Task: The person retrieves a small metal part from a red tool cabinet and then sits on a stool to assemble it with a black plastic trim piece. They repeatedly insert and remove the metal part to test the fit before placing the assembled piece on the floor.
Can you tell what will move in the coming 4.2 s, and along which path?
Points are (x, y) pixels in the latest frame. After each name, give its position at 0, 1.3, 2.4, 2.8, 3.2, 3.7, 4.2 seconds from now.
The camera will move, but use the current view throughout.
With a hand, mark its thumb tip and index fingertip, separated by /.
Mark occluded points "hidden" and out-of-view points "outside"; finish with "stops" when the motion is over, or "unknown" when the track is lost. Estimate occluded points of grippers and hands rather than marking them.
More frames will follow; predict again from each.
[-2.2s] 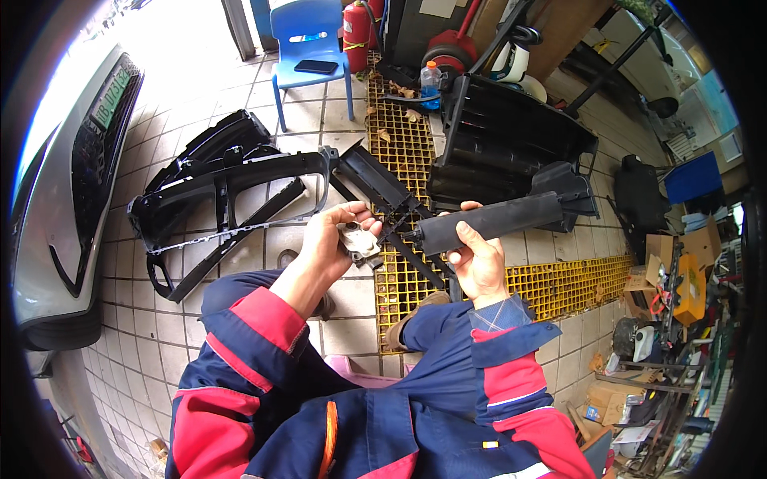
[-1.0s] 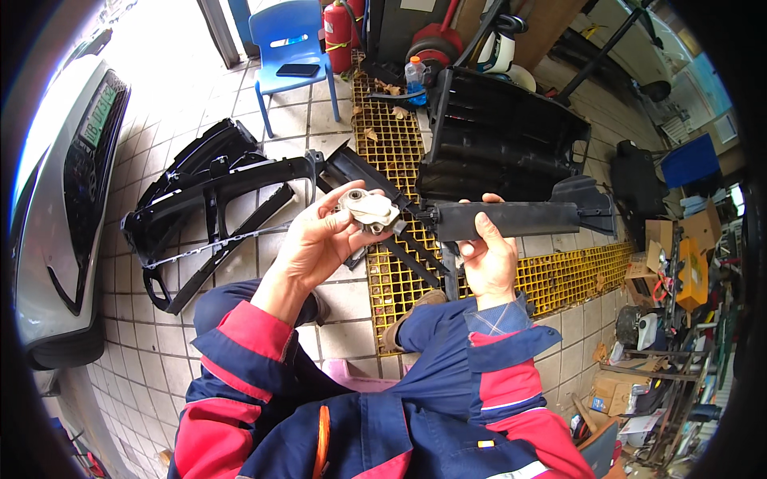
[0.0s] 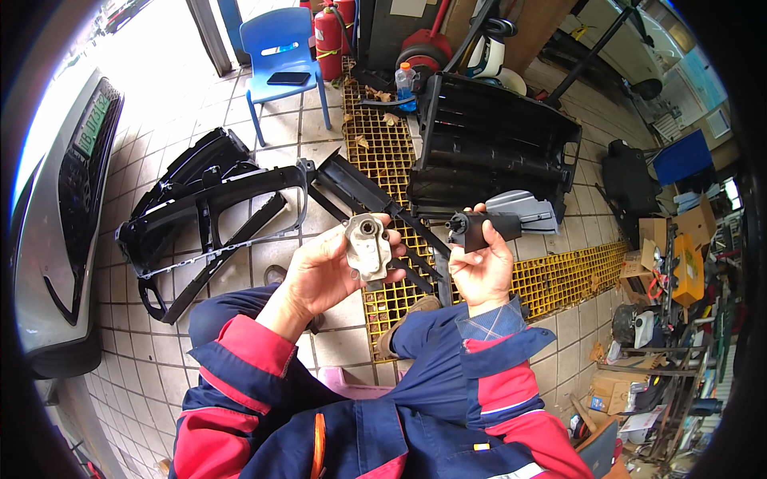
small silver metal part: (368, 247) (381, 249) (387, 254) (371, 254) (383, 258) stops
left hand: (341, 237)/(387, 215) (371, 250)/(386, 222) (388, 261)/(385, 234) (371, 252)/(373, 232) (369, 245)/(388, 232) (374, 249)/(380, 240) (361, 238)/(385, 231)
right hand: (486, 221)/(481, 204) (474, 224)/(472, 205) (440, 234)/(449, 211) (462, 226)/(471, 206) (447, 232)/(457, 209) (430, 239)/(438, 216) (453, 231)/(464, 208)

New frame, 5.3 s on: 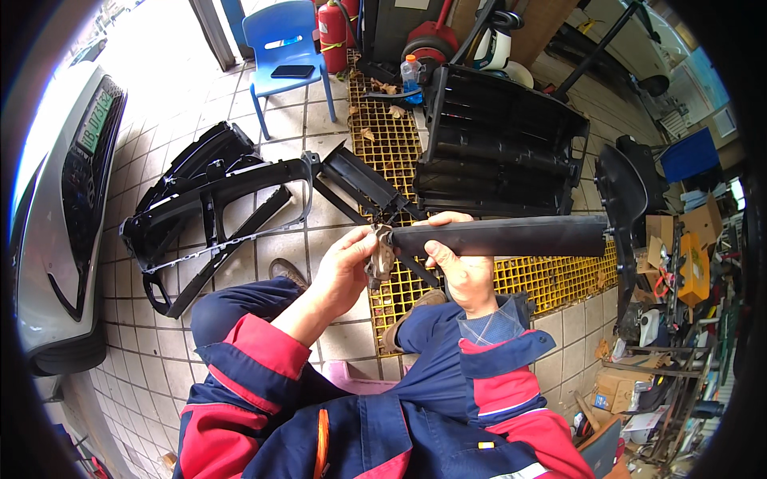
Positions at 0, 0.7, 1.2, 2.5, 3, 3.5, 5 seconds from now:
black plastic trim slat with end bracket: (506, 237) (507, 233) (526, 228) (512, 218) (493, 214) (487, 218) (421, 253)
small silver metal part: (381, 254) (377, 254) (411, 284) (347, 233) (194, 223) (246, 261) (281, 274)
left hand: (375, 235)/(384, 232) (367, 234)/(378, 232) (409, 303)/(421, 263) (316, 210)/(352, 199) (174, 211)/(194, 198) (245, 250)/(246, 246) (336, 261)/(332, 238)
right hand: (427, 241)/(431, 219) (441, 233)/(447, 212) (504, 215)/(502, 203) (485, 209)/(485, 196) (462, 212)/(462, 198) (455, 222)/(456, 209) (394, 262)/(399, 256)

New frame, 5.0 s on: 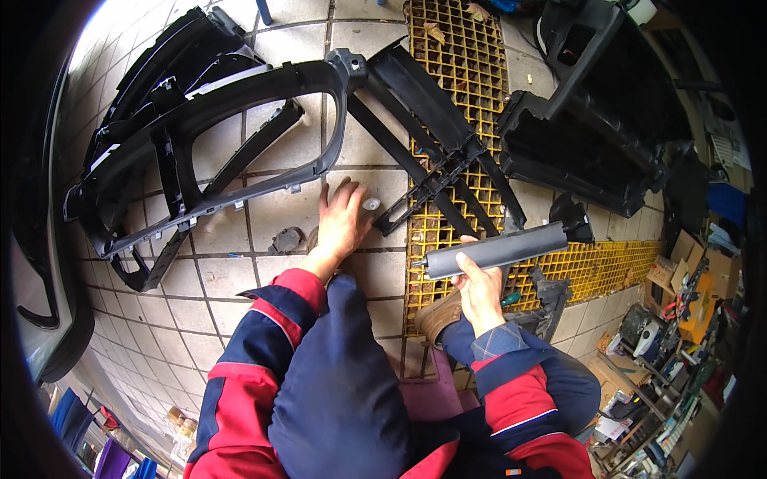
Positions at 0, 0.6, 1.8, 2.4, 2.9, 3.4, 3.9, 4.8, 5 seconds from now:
black plastic trim slat with end bracket: (500, 250) (498, 250) (503, 254) (528, 257) (625, 331) (617, 363) (607, 350) (605, 345) (604, 344)
small white glue bottle: (372, 205) (372, 205) (371, 205) (330, 222) (373, 289) (518, 403) (506, 370) (517, 374) (520, 378)
left hand: (366, 219)/(364, 187) (345, 225)/(343, 205) (369, 212)/(366, 200) (329, 224)/(322, 218) (353, 277)/(346, 260) (496, 391)/(502, 378) (489, 362)/(493, 347) (497, 361)/(514, 351) (498, 363)/(519, 355)
right hand: (460, 254)/(465, 240) (459, 255)/(462, 240) (466, 257)/(469, 244) (495, 253)/(498, 238) (609, 325)/(611, 297) (604, 353)/(610, 336) (585, 350)/(592, 329) (578, 344)/(587, 327) (578, 344)/(586, 328)

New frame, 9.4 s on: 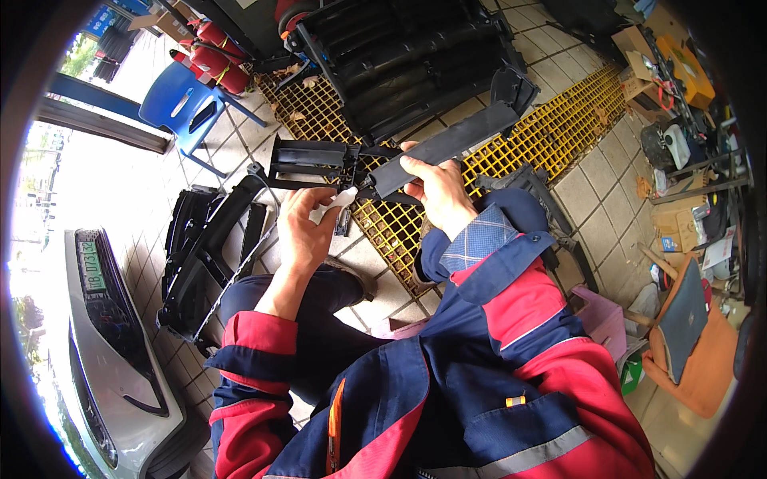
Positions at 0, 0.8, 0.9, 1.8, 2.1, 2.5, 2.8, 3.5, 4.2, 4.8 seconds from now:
black plastic trim slat with end bracket: (447, 145) (446, 142) (446, 142) (451, 148) (450, 141) (464, 147) (465, 144) (452, 142) (446, 142) (446, 144)
left hand: (337, 209)/(333, 194) (336, 210)/(332, 192) (336, 210)/(331, 192) (338, 211)/(334, 194) (336, 211)/(334, 194) (334, 210)/(330, 194) (336, 210)/(332, 195) (341, 219)/(342, 205) stops
right hand: (404, 158)/(404, 148) (401, 160)/(401, 148) (402, 159)/(402, 149) (406, 159)/(409, 148) (409, 157)/(411, 140) (415, 150)/(415, 145) (421, 155)/(422, 143) (415, 165)/(412, 140) (407, 169)/(404, 144) (409, 168)/(407, 145)

